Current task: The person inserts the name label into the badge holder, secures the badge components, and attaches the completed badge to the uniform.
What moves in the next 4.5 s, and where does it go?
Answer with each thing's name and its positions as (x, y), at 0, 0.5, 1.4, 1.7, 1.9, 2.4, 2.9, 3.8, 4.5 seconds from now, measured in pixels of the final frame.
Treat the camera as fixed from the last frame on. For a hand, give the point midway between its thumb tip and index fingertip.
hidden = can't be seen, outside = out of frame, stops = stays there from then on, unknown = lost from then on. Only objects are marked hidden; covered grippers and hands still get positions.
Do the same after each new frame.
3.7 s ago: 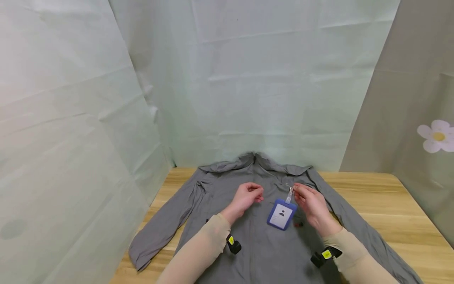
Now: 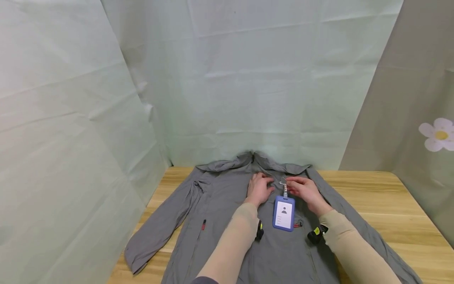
right hand: (280, 181) (279, 182) (271, 185) stops

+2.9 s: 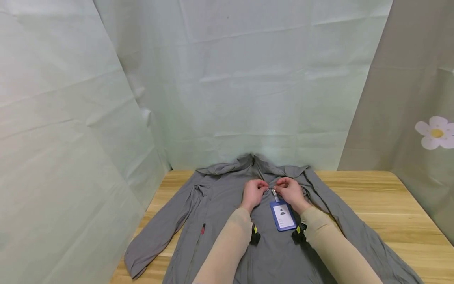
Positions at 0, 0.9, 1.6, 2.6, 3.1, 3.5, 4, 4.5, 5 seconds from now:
blue ID badge holder with pin clip: (282, 215) (283, 213) (282, 213) (275, 213) (274, 213) (269, 213) stops

